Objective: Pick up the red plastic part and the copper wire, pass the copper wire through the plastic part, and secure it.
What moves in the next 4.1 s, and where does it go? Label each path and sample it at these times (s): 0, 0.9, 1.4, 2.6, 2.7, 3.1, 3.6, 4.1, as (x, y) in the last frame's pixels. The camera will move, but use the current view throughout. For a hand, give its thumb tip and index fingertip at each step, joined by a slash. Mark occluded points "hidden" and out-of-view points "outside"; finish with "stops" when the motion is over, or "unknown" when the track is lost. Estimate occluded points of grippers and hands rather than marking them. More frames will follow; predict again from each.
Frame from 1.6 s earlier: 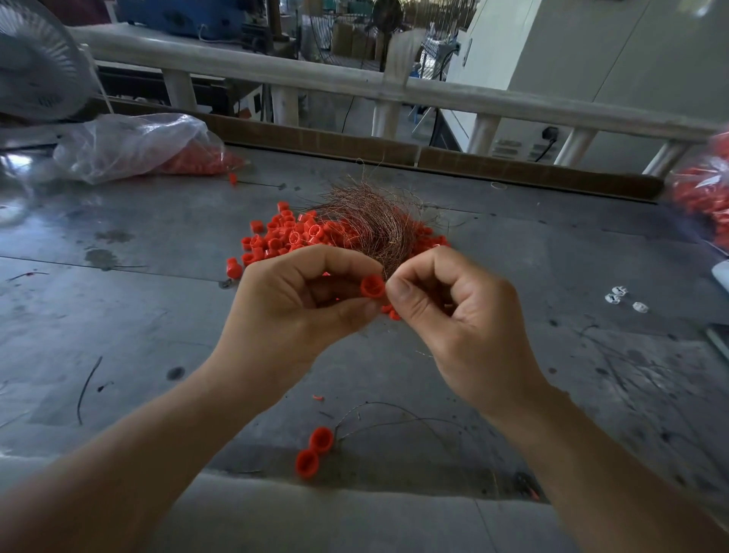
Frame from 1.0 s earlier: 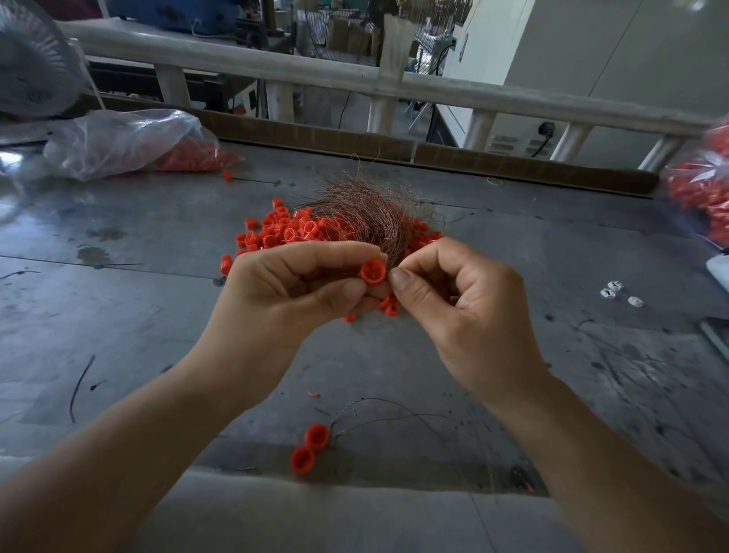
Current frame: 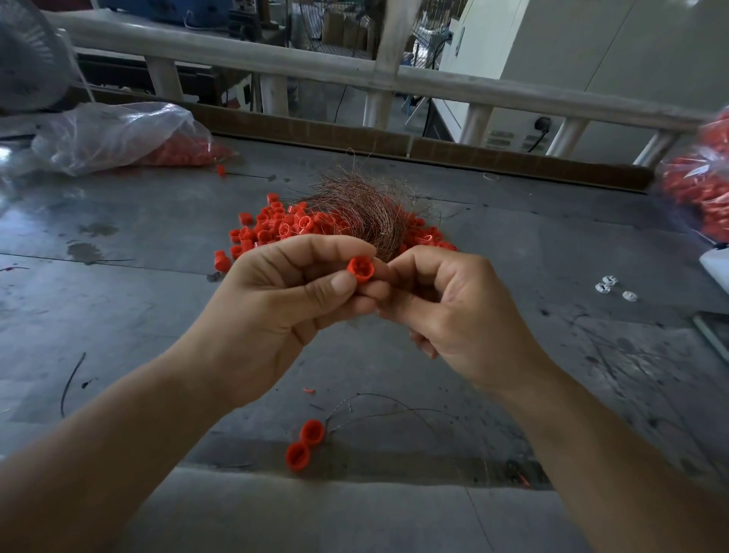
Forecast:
red plastic cap: (361, 269) (363, 271) (361, 277) (357, 285) (358, 287) (362, 294) (361, 300) (365, 315)
copper wire strand: hidden hidden (385, 340) (353, 345) (350, 348) (345, 356) (340, 367) (342, 388)
small red plastic plug: hidden (425, 293) (413, 261) (369, 284) (369, 285) (368, 293) (365, 299) hidden
left hand: (353, 292)/(381, 262) (355, 292)/(380, 262) (349, 298)/(384, 268) (357, 303)/(371, 276) (360, 302)/(371, 277) (359, 307)/(379, 284) (355, 315)/(378, 291) (366, 335)/(381, 298)
right hand: (357, 299)/(369, 297) (419, 284)/(418, 275) (416, 262)/(397, 250) (360, 297)/(359, 262) (358, 298)/(359, 257) (361, 302)/(357, 265) (356, 312)/(356, 285) (347, 331)/(332, 278)

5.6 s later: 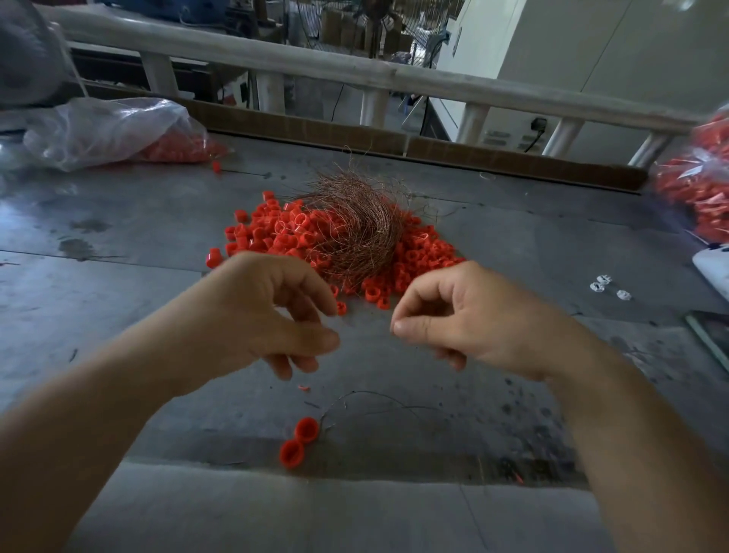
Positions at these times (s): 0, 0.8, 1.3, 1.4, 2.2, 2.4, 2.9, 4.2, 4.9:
red plastic cap: hidden (262, 258) (261, 267) (260, 268) (338, 308) (337, 307) (336, 297) (355, 283) (362, 282)
copper wire strand: (367, 332) (365, 393) (408, 395) stops
copper wire strand: hidden hidden hidden hidden hidden (361, 244) (402, 191) (377, 277) (378, 276)
left hand: (343, 356)/(345, 317) (317, 330)/(302, 338) (272, 272)/(275, 261) (271, 272)/(272, 263) (346, 316)/(352, 314) (347, 314)/(353, 309) (344, 309)/(360, 294) (351, 317)/(380, 274) (348, 309)/(382, 266)
right hand: (381, 329)/(392, 337) (365, 394)/(378, 391) (364, 348)/(390, 354) (366, 340)/(392, 349) (377, 224)/(365, 215) (360, 240)/(356, 240) (415, 161)/(414, 157) (388, 266)/(390, 281) (378, 274)/(386, 289)

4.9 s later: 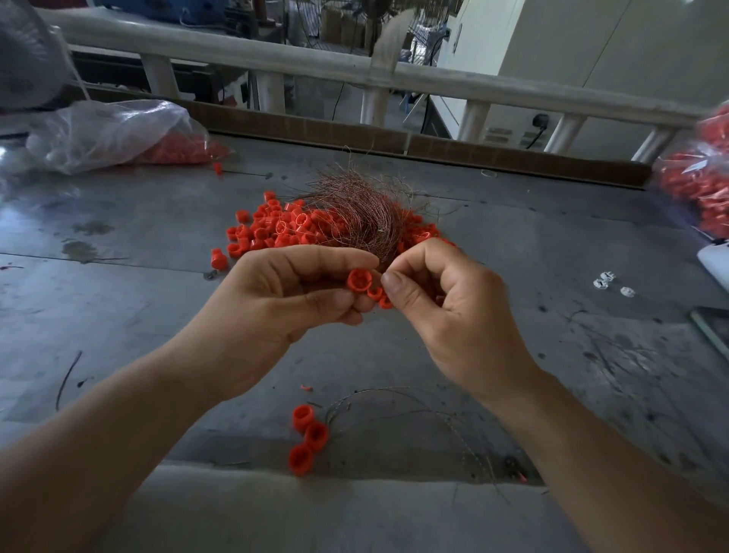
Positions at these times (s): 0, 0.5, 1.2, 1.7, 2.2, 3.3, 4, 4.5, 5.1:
red plastic cap: (360, 279) (359, 277) (362, 273) (361, 276) (355, 269) (368, 286) (363, 289) (361, 292) (366, 297)
copper wire strand: (377, 274) (377, 277) (378, 280) (399, 290) hidden (376, 347) (367, 352) (359, 355) (352, 367)
small red plastic plug: hidden hidden hidden hidden (435, 286) (395, 274) (380, 282) (370, 293) (369, 297)
left hand: (347, 307)/(381, 264) (356, 301)/(377, 259) (349, 297)/(380, 258) (349, 301)/(377, 266) (345, 290)/(370, 260) (361, 304)/(382, 282) (360, 307)/(381, 287) (358, 312)/(383, 281) (365, 319)/(389, 289)
right hand: (377, 271)/(384, 286) (380, 274)/(384, 287) (372, 281)/(381, 296) (416, 288)/(417, 291) (429, 282)/(421, 276) (400, 291)/(384, 268) (381, 303)/(372, 269) (362, 304)/(360, 270) (359, 305)/(362, 268)

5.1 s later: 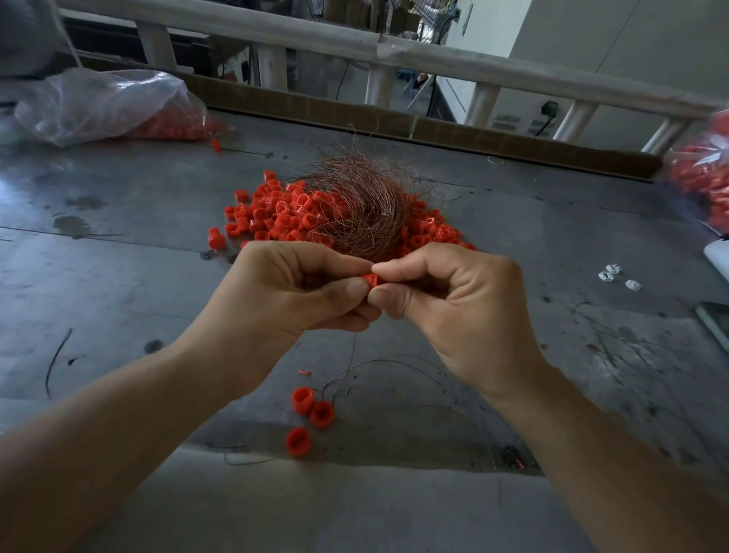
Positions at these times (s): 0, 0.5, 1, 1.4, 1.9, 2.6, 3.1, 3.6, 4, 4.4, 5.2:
red plastic cap: (369, 280) (368, 293) (373, 296) hidden hidden hidden hidden (334, 393) stops
red plastic cap: hidden hidden hidden hidden hidden hidden (253, 248) (252, 246) (252, 246) (253, 248) (372, 250)
copper wire strand: (353, 350) (338, 354) (339, 367) (346, 369) (356, 372) (393, 278) (384, 394) (441, 386) stops
copper wire strand: hidden hidden hidden hidden hidden (475, 354) (475, 354) (475, 354) (475, 354) (475, 354) (423, 251)
left hand: (369, 301)/(395, 271) (364, 312)/(396, 287) (376, 322)/(393, 276) (394, 323)/(399, 250) (378, 289)/(395, 237) (353, 323)/(353, 283) (367, 413)/(375, 385) (268, 241)/(274, 224) (246, 253)/(260, 227) (250, 245)/(262, 224) (353, 276)/(379, 243)
right hand: (363, 287)/(367, 250) (357, 306)/(363, 280) (347, 312)/(333, 277) (337, 306)/(341, 311) (344, 305)/(342, 293) (441, 282)/(432, 284) (399, 390)/(408, 382) (444, 289)/(462, 294) (443, 331)/(452, 335) (438, 341)/(444, 331) (413, 255)/(418, 245)

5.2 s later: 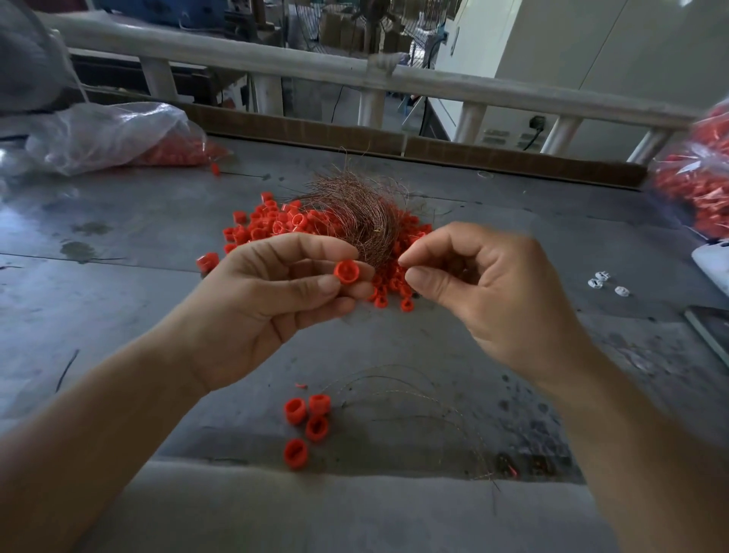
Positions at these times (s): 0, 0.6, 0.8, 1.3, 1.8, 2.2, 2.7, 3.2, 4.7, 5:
red plastic cap: (346, 271) (350, 281) (357, 290) (358, 290) (362, 299) (363, 301) (363, 306) stops
copper wire strand: (401, 269) (385, 291) (384, 292) (382, 295) (378, 301) (379, 306) (380, 307) (382, 309) stops
left hand: (333, 296)/(357, 263) (359, 315)/(369, 274) (355, 307)/(376, 281) (349, 308)/(375, 278) (360, 341)/(378, 287) (346, 317)/(377, 286) (345, 322)/(375, 291) (344, 319)/(378, 290) (345, 319)/(379, 290) (346, 321)/(379, 298)
right hand: (392, 273)/(394, 264) (379, 297)/(381, 293) (379, 298)/(381, 296) (376, 300)/(377, 300) (363, 314)/(377, 306) (360, 321)/(386, 297) (356, 330)/(391, 297) (368, 332)/(394, 295) (362, 329)/(394, 293) (367, 338)/(400, 296)

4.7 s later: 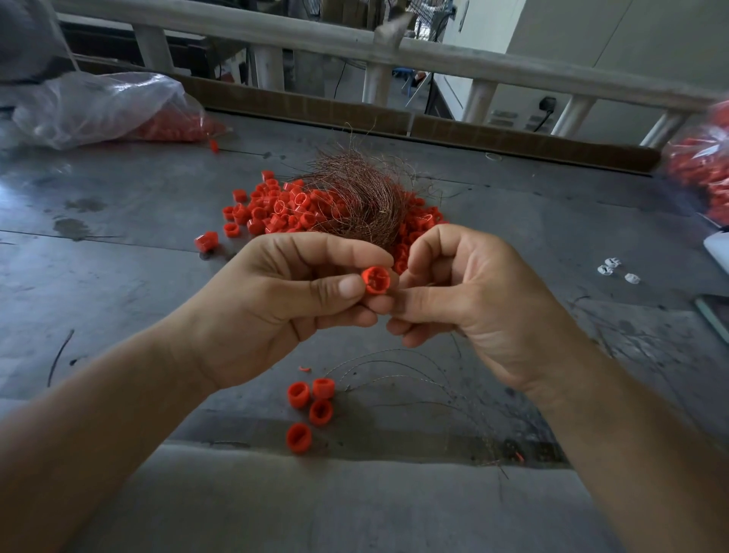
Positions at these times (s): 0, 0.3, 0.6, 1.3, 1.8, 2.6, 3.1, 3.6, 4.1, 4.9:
red plastic cap: (376, 279) (377, 283) (376, 289) (366, 264) (373, 280) (362, 274) (367, 282) (370, 288) (367, 279) (372, 285)
copper wire strand: (394, 290) (395, 292) (399, 293) (414, 305) (426, 314) hidden hidden hidden hidden hidden
small red plastic plug: hidden hidden hidden (411, 288) (443, 242) (376, 271) (374, 280) stops
left hand: (357, 297)/(393, 266) (358, 299)/(393, 275) (362, 302)/(396, 280) (353, 279)/(384, 253) (357, 297)/(391, 270) (352, 291)/(383, 271) (366, 297)/(390, 271) (367, 306)/(394, 276) (361, 299)/(388, 277) (363, 306)/(393, 280)
right hand: (373, 309)/(407, 271) (379, 317)/(414, 274) (384, 315)/(409, 281) (403, 290)/(404, 277) (441, 235)/(429, 235) (361, 289)/(363, 261) (360, 298)/(364, 266) (361, 306)/(365, 272) (362, 285)/(367, 257) (361, 296)/(366, 260)

